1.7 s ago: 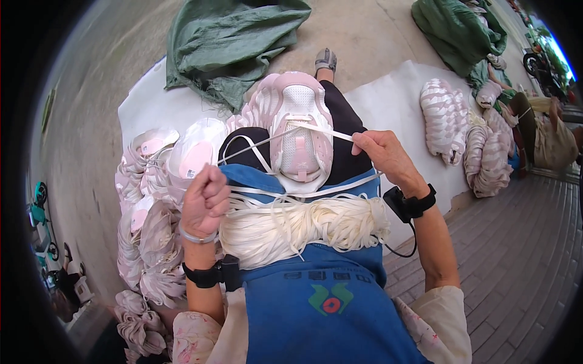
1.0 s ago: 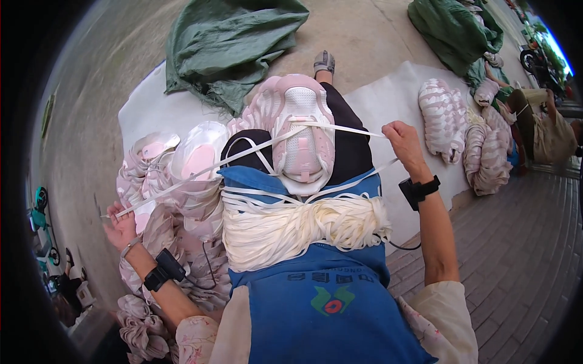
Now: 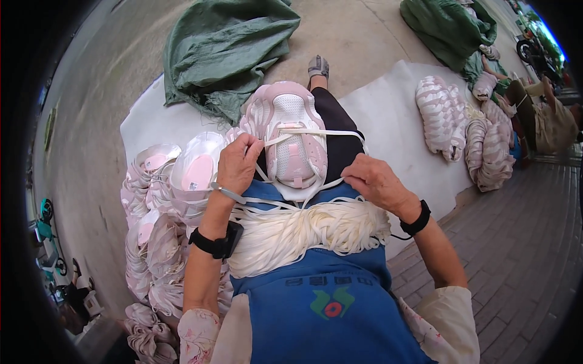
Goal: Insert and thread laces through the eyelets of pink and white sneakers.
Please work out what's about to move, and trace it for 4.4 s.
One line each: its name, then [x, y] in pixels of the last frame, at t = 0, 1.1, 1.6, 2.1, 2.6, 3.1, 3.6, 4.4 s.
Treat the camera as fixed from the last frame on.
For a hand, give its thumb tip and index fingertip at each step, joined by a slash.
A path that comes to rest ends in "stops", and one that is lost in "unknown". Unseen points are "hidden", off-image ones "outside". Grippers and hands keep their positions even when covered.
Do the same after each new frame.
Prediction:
left hand: [262, 144]/[258, 149] [262, 154]/[262, 154] [259, 148]/[256, 149] [262, 145]/[262, 145] [266, 135]/[262, 136] [267, 131]/[262, 135] [269, 131]/[265, 133] [274, 133]/[269, 134]
right hand: [348, 182]/[346, 178] [355, 175]/[357, 174] [341, 186]/[343, 185] [338, 173]/[342, 174] [318, 133]/[320, 133] [314, 128]/[321, 130] [317, 126]/[321, 135] [316, 154]/[318, 139]

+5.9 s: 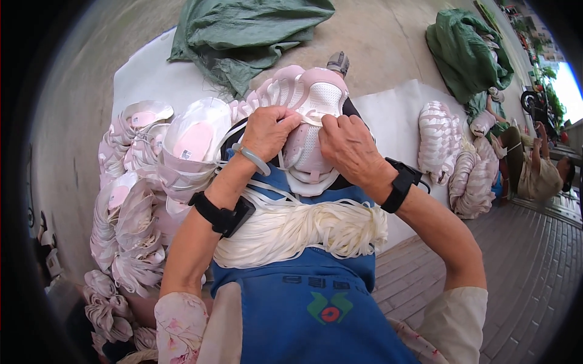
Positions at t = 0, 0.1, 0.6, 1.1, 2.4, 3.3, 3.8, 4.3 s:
pink and white sneaker upper: [313, 130] [313, 131] [313, 130] [314, 126] [319, 129] [326, 134] stops
white flat shoelace: [312, 119] [312, 120] [316, 119] [314, 116] [323, 125] [331, 135] [330, 130] [327, 129]
left hand: [300, 118]/[294, 119] [300, 117]/[295, 119] [296, 116]/[291, 119] [297, 113]/[289, 114] [312, 138]/[332, 161] [333, 217]/[326, 217] [307, 127]/[305, 124] [322, 147]/[321, 163]
right hand: [330, 143]/[333, 137] [321, 152]/[322, 147] [315, 136]/[320, 135] [306, 131]/[310, 125] [314, 282]/[316, 281] [367, 214]/[358, 227] [345, 207]/[335, 222] [308, 221]/[310, 225]

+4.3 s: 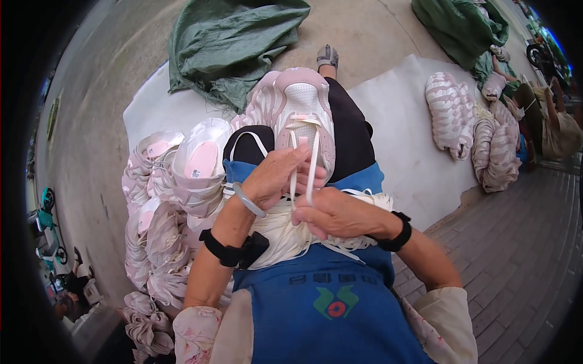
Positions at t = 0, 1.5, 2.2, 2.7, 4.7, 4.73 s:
left hand: [306, 143]/[311, 158] [288, 142]/[291, 126] [290, 148]/[286, 142] [279, 157]/[270, 165] [325, 212]/[314, 218] [328, 215]/[317, 220]
right hand: [298, 217]/[305, 222] [314, 141]/[319, 127] [318, 146]/[321, 129] [323, 145]/[320, 124] [309, 186]/[311, 174] [304, 191]/[307, 180]

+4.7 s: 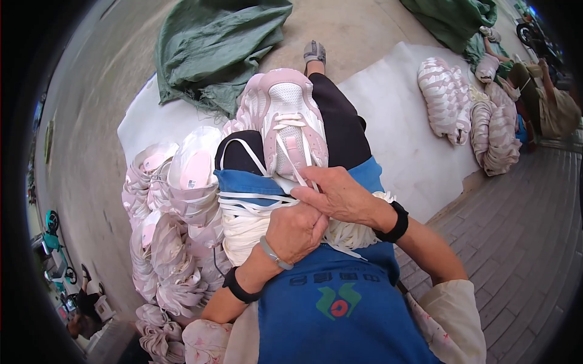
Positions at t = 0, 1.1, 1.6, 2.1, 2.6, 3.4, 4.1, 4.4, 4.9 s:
left hand: [326, 215]/[316, 220] [179, 187]/[186, 192] [111, 234]/[112, 229] [206, 166]/[214, 155] [260, 149]/[261, 147] [265, 136]/[266, 140] [273, 149]/[259, 130] [275, 154]/[261, 129] [270, 144]/[271, 132]
right hand: [300, 192]/[303, 181] [364, 137]/[368, 156] [376, 130]/[377, 136] [353, 183]/[348, 178] [373, 161]/[370, 156] [349, 164]/[351, 163] [333, 137]/[334, 136] [324, 132]/[327, 132] [318, 128]/[323, 129]

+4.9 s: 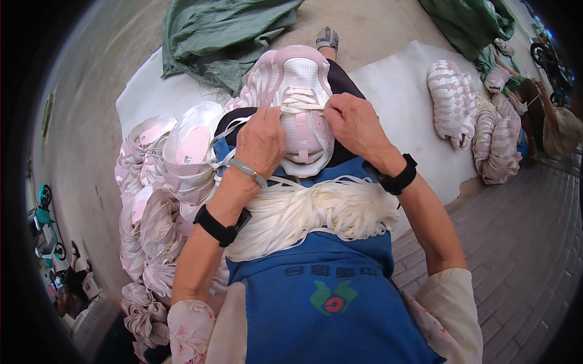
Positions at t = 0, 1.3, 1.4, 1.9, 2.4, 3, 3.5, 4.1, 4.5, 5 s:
left hand: [275, 125]/[277, 112] [295, 123]/[297, 117] [294, 135]/[296, 126] [284, 126]/[291, 113] [289, 154]/[286, 151] [282, 128]/[279, 125] [287, 122]/[286, 114] [288, 120]/[292, 108] [285, 120]/[290, 108] [287, 118]/[288, 112]
right hand: [328, 112]/[333, 114] [328, 129]/[322, 109] [327, 130]/[318, 111] [319, 126]/[318, 119] [317, 164]/[313, 156] [321, 127]/[321, 120] [314, 118]/[315, 118] [313, 117]/[314, 116] [312, 121]/[310, 115] [313, 115]/[314, 114]

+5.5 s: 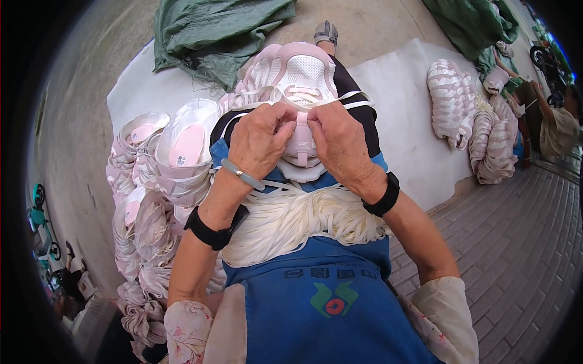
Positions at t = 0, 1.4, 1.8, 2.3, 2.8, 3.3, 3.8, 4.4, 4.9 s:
white flat shoelace: [301, 98] [305, 105] [304, 105] [303, 100] [302, 100] [304, 101] [304, 100] [302, 101] [290, 110]
left hand: [291, 125]/[291, 117] [273, 117]/[271, 119] [286, 126]/[283, 122] [289, 124]/[285, 122] [291, 122]/[290, 117] [294, 120]/[290, 117] [293, 120]/[289, 118] [291, 125]/[281, 115] [275, 149]/[270, 144]
right hand: [311, 122]/[313, 119] [226, 245]/[226, 241] [255, 231]/[249, 225] [318, 131]/[320, 125] [312, 128]/[317, 122] [313, 123]/[318, 122] [314, 125]/[319, 123] [317, 120]/[319, 119] [313, 124]/[311, 119]

